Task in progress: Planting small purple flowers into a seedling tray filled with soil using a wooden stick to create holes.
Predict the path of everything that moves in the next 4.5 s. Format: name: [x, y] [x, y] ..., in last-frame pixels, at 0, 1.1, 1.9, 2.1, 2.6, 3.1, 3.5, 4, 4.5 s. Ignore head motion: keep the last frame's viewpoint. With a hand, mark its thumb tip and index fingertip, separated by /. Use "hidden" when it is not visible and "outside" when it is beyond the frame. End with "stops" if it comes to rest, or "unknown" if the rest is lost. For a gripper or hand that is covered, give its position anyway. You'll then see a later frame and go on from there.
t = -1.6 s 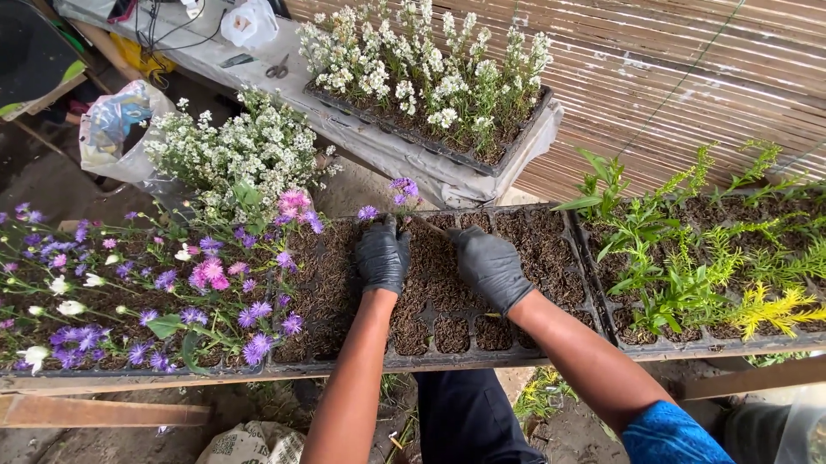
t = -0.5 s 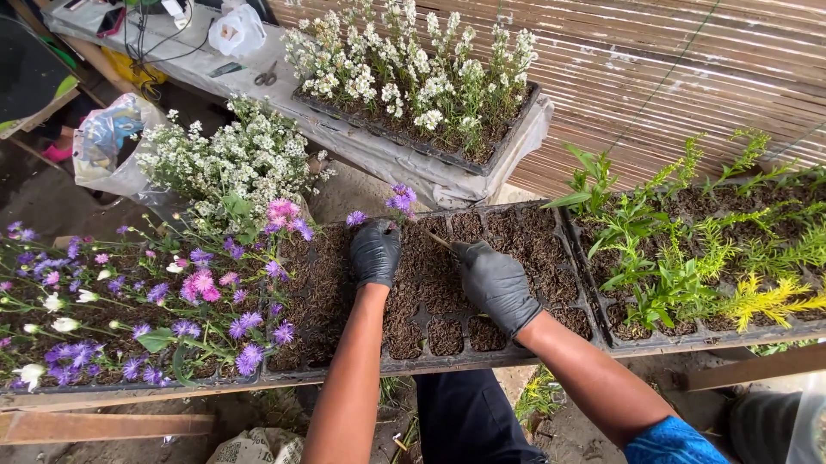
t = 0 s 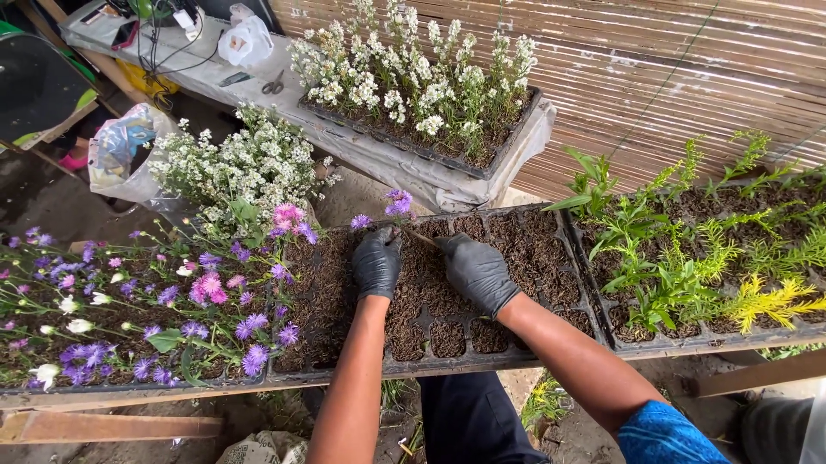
thin wooden stick: [425, 240] [446, 243] [430, 244] [429, 245] [442, 237] [448, 259] [432, 248] [441, 252] [440, 253]
purple flower sprig: [399, 202] [397, 220] stops
left hand: [397, 239]/[392, 233] [397, 237]/[390, 240] [400, 238]/[394, 237] [397, 243]/[389, 243] [398, 250]/[386, 245] [391, 256]/[389, 248] [394, 248]/[390, 253] [398, 264]/[393, 250] [394, 260]/[396, 257]
right hand: [447, 256]/[439, 251] [470, 262]/[459, 251] [458, 262]/[444, 252] [455, 259]/[444, 258] [467, 257]/[452, 250] [478, 280]/[461, 263] [461, 270]/[444, 257] [465, 268]/[453, 264] [469, 273]/[458, 260]

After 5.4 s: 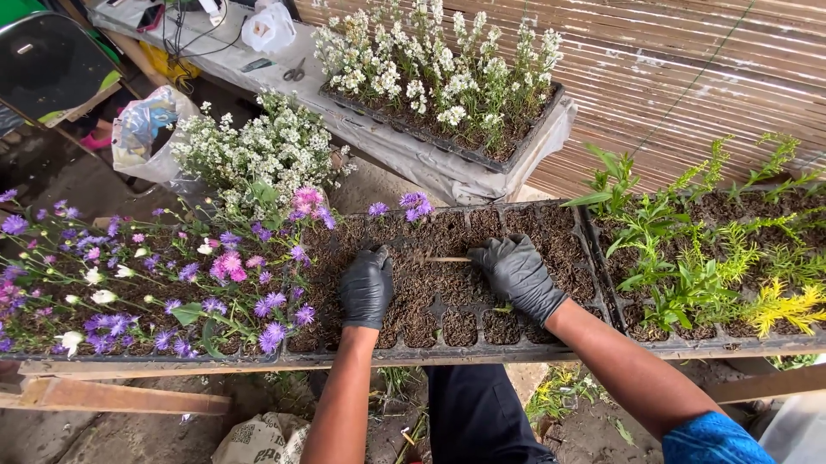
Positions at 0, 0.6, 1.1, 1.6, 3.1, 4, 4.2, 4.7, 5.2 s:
thin wooden stick: [452, 259] [450, 249] [471, 245] [465, 237] [451, 231] [451, 231] [454, 225] [448, 235] [448, 246]
left hand: [388, 264]/[385, 256] [409, 254]/[401, 242] [418, 243]/[407, 234] [425, 238]/[403, 231] [412, 235]/[408, 226] [412, 232]/[401, 229] [408, 234]/[400, 238] [411, 245]/[402, 250] [409, 254]/[403, 251]
right hand: [479, 267]/[474, 258] [489, 254]/[475, 250] [497, 264]/[486, 254] [486, 261]/[477, 249] [475, 251]/[464, 238] [472, 251]/[465, 246] [479, 246]/[467, 239] [476, 260]/[464, 249] [469, 265]/[463, 260]

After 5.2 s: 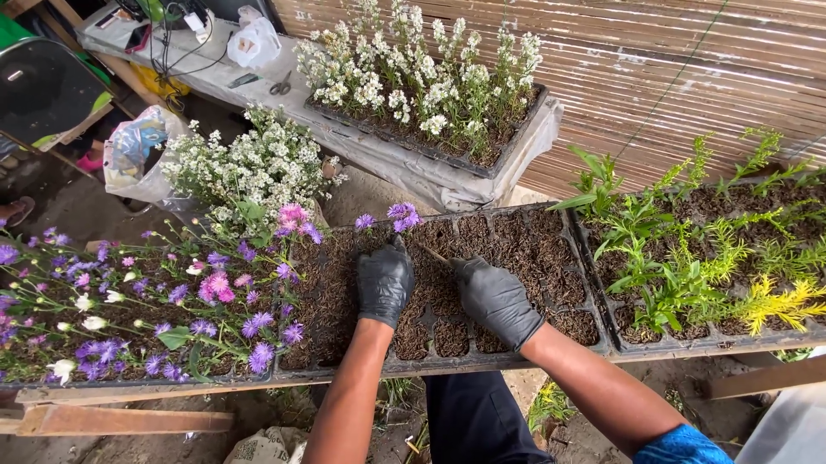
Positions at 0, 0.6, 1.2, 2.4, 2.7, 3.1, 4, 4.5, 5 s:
thin wooden stick: [438, 256] [446, 247] [438, 246] [433, 257] [428, 253] [427, 252] [434, 254] [467, 251] [512, 261]
left hand: [401, 264]/[395, 261] [409, 260]/[406, 261] [397, 266]/[391, 243] [403, 270]/[398, 250] [404, 270]/[398, 253] [405, 265]/[398, 255] [397, 262]/[391, 245] [416, 282]/[418, 265] [379, 369]/[381, 348]
right hand: [459, 275]/[454, 269] [470, 268]/[459, 257] [462, 267]/[451, 255] [462, 279]/[446, 266] [461, 269]/[449, 266] [458, 267]/[451, 272] [461, 269]/[458, 271] [494, 271]/[480, 260] [538, 286]/[554, 299]

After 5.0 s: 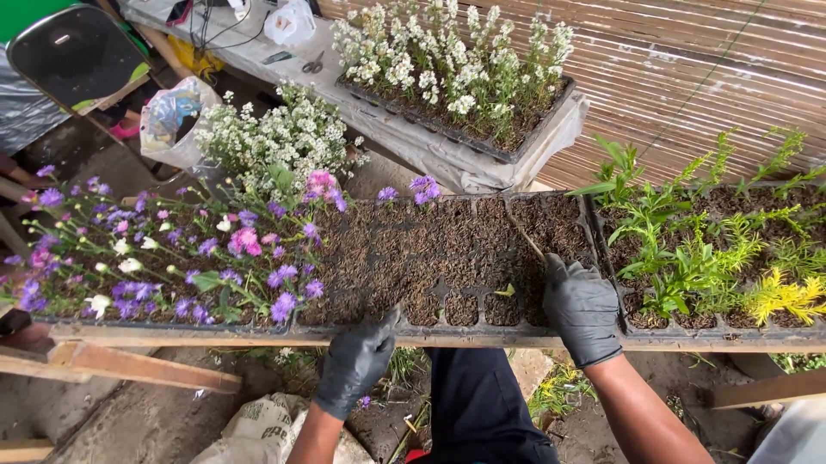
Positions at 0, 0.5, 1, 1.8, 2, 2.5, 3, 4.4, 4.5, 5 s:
thin wooden stick: [527, 238] [555, 268] stops
small bunch of purple flowers: [365, 402] [365, 402] [365, 402] [365, 402] [365, 402] [373, 393] [317, 407] [315, 412] [307, 408] [325, 410]
left hand: [391, 330]/[395, 307] [349, 418]/[349, 402] [291, 455]/[286, 442] [253, 429]/[245, 424] [248, 431]/[240, 427] [243, 439]/[236, 432] [275, 438]/[268, 423] [359, 423]/[352, 417] [353, 424]/[349, 418] [332, 418]/[337, 412]
right hand: [551, 262]/[565, 277] [481, 325]/[462, 312] [415, 413]/[422, 401] [398, 413]/[395, 403] [396, 415]/[388, 402] [399, 422]/[394, 404] [354, 410]/[354, 405] [346, 421]/[344, 401] [352, 411]/[349, 393] [341, 426]/[334, 409]

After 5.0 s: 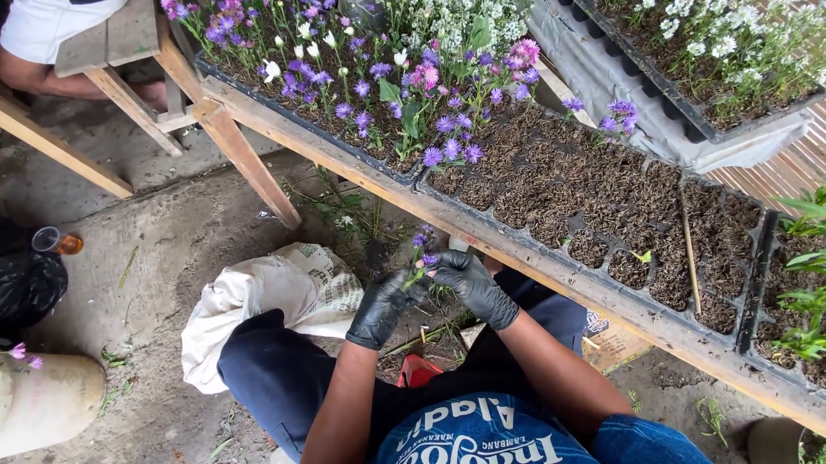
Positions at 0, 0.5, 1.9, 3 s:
small bunch of purple flowers: [423, 251] [399, 243] [412, 250] [421, 253]
left hand: [403, 270]/[406, 270] [408, 273]/[405, 270] [421, 281]/[411, 272] [430, 286]/[426, 278]
right hand: [421, 275]/[421, 259] [417, 282]/[421, 267] [424, 276]/[423, 268] [443, 282]/[443, 262]

